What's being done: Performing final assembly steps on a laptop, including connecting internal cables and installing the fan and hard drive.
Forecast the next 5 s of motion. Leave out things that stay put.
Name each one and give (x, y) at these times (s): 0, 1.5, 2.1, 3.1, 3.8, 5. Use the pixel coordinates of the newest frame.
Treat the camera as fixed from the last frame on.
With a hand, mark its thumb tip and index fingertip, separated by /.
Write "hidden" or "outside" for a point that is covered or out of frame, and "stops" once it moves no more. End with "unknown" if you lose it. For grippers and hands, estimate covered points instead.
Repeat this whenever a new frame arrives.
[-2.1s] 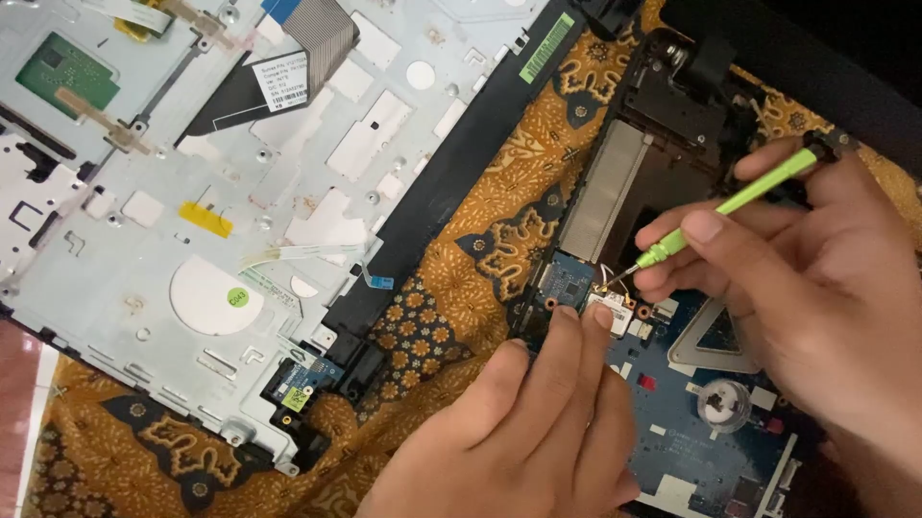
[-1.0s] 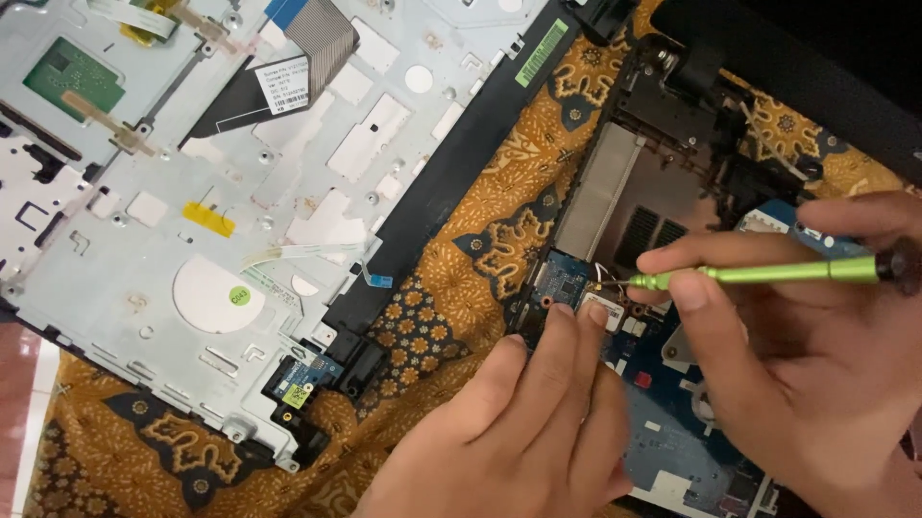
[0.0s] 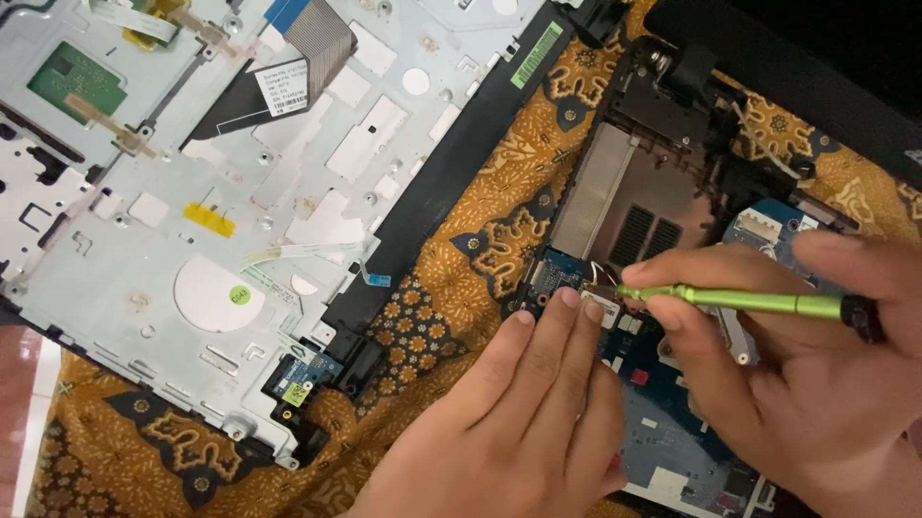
green precision screwdriver: (749, 301) (690, 302) (672, 279) (702, 308) (686, 282) (659, 286)
left hand: (643, 473)/(600, 370) (647, 486)/(611, 371) (641, 496)/(613, 377) (650, 478)/(604, 372) (645, 485)/(607, 375) (641, 492)/(615, 378)
right hand: (665, 341)/(657, 259) (670, 381)/(766, 294) (654, 337)/(666, 249) (671, 357)/(783, 302) (676, 338)/(688, 263) (669, 338)/(684, 236)

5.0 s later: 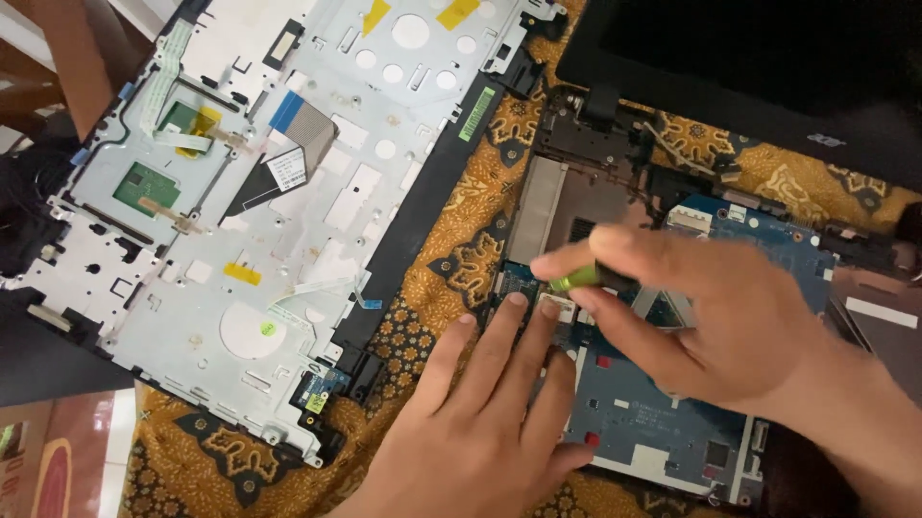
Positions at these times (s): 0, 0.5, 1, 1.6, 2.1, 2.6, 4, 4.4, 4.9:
green precision screwdriver: (583, 278) (599, 286) (577, 286) (587, 286) (600, 287) (592, 282) outside outside outside
left hand: (606, 458)/(567, 359) (602, 465)/(568, 360) (603, 454)/(562, 367) (598, 466)/(569, 361) (598, 450)/(562, 353) (594, 459)/(561, 354) (567, 344)/(577, 300) (565, 329)/(592, 295) (566, 310)/(581, 297)
right hand: (609, 321)/(584, 234) (595, 324)/(632, 254) (576, 317)/(598, 253) (600, 332)/(551, 268) (569, 314)/(569, 284) (595, 320)/(566, 259) outside outside/(916, 413) outside

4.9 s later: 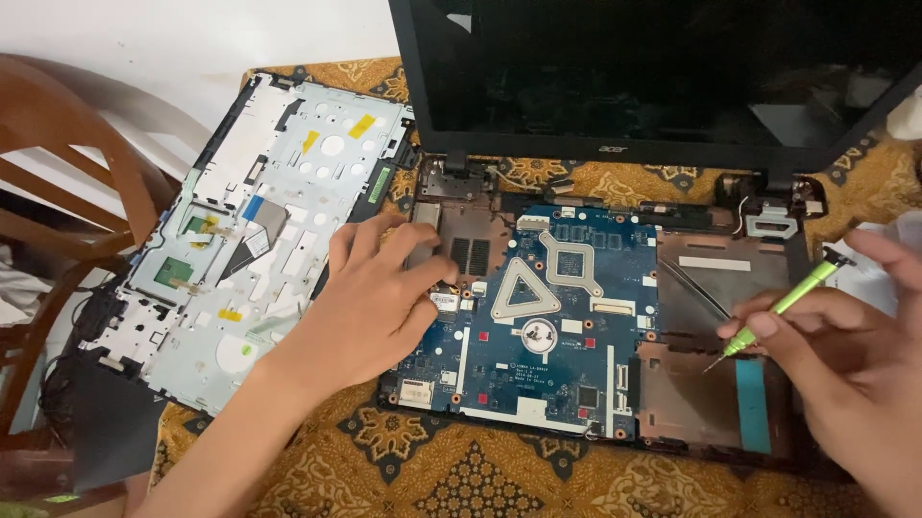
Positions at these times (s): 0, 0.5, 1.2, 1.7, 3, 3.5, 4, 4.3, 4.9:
green precision screwdriver: (782, 305) (790, 303) (786, 298) (783, 338) (787, 351) (699, 310) (705, 312) (709, 315) (798, 293)
left hand: (425, 294)/(445, 287) (428, 284)/(448, 289) (421, 277)/(430, 289) (405, 304)/(438, 283) (529, 258)/(488, 215) (558, 282)/(515, 233) (553, 277)/(510, 233) (537, 299)/(522, 246) (513, 344)/(522, 296)
right hand: (766, 315)/(838, 238) (773, 317)/(851, 232) (767, 312)/(848, 235) (770, 348)/(827, 261) (781, 377)/(776, 368) (696, 337)/(692, 340) (705, 340)/(695, 336) (709, 341)/(697, 337) (781, 312)/(750, 310)

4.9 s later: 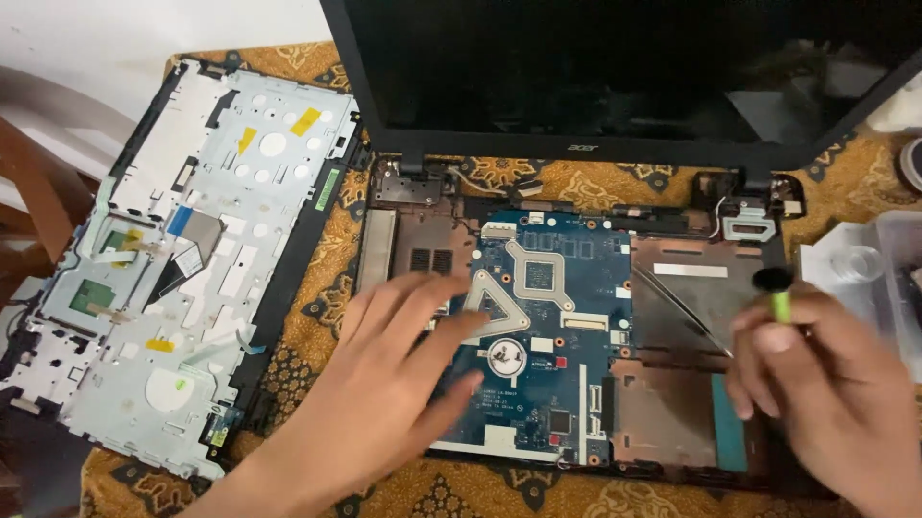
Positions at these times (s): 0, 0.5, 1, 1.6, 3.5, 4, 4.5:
green precision screwdriver: (781, 311) (695, 324) (649, 316) (657, 321) (693, 296) (771, 262) (806, 263)
left hand: (476, 376)/(484, 323) (482, 482)/(475, 452) (483, 468)/(484, 433) (484, 475)/(490, 458) outside/(481, 500) unknown
right hand: (762, 332)/(729, 327) (755, 277)/(724, 287) (653, 292)/(655, 314) (679, 290)/(670, 303) (695, 275)/(686, 306) (784, 238)/(776, 287) (762, 261)/(710, 322)

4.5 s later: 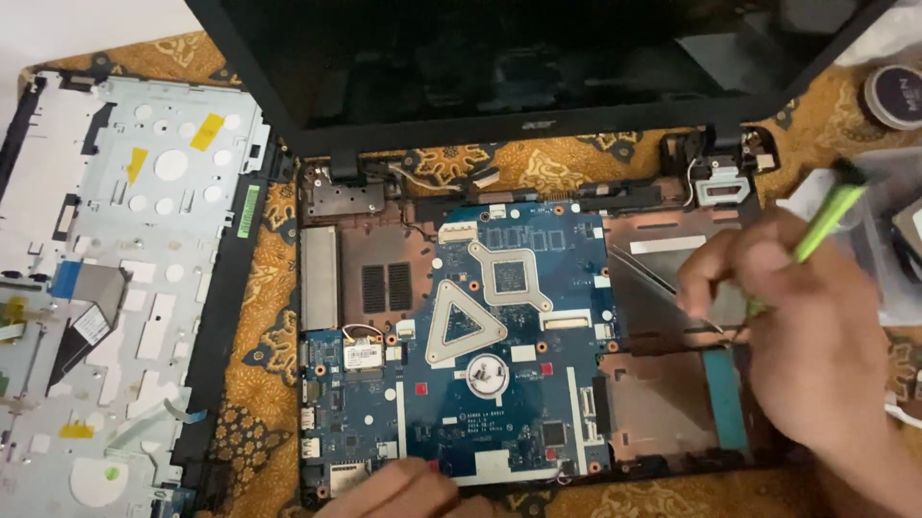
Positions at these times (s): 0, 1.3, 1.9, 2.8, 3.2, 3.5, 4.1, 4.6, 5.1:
green precision screwdriver: (814, 235) (757, 339) (637, 367) (618, 383) (608, 387) (606, 383) (638, 368) (623, 410) (608, 410)
left hand: (489, 509)/(491, 505) outside/(394, 483) outside/(303, 488) outside/(344, 470) outside/(343, 474) outside/(339, 474) (378, 472)/(359, 454) (453, 512)/(441, 468) (442, 505)/(431, 483)
right hand: (764, 238)/(711, 308) (769, 306)/(713, 293) (638, 348)/(604, 355) (581, 395)/(550, 354) (570, 401)/(539, 359) (571, 396)/(539, 354) (598, 369)/(569, 352) (596, 414)/(553, 383) (582, 413)/(544, 393)

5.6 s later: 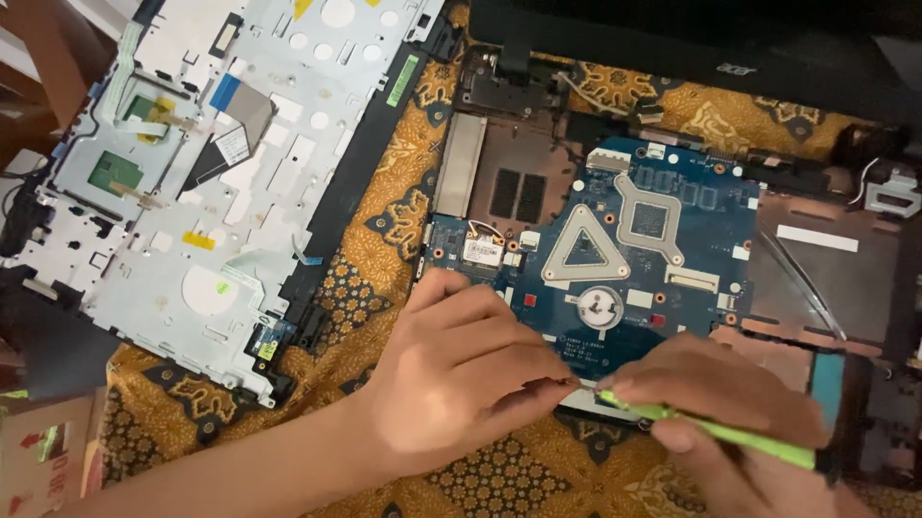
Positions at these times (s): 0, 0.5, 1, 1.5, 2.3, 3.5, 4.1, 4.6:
green precision screwdriver: (706, 426) (829, 422) (910, 338) (864, 326) (859, 327) (865, 329) (862, 328) (884, 327)
left hand: (579, 376)/(563, 379) (721, 387)/(691, 393) (760, 326)/(766, 319) (734, 323)/(753, 324) (736, 300)/(718, 339) (677, 374)/(684, 344) (691, 372)/(687, 342) (689, 373)/(683, 345)
right hand: (658, 417)/(623, 372) (728, 419)/(716, 376) (817, 343)/outside (807, 348)/outside (801, 351)/outside (804, 351)/outside (806, 346)/outside (821, 352)/outside

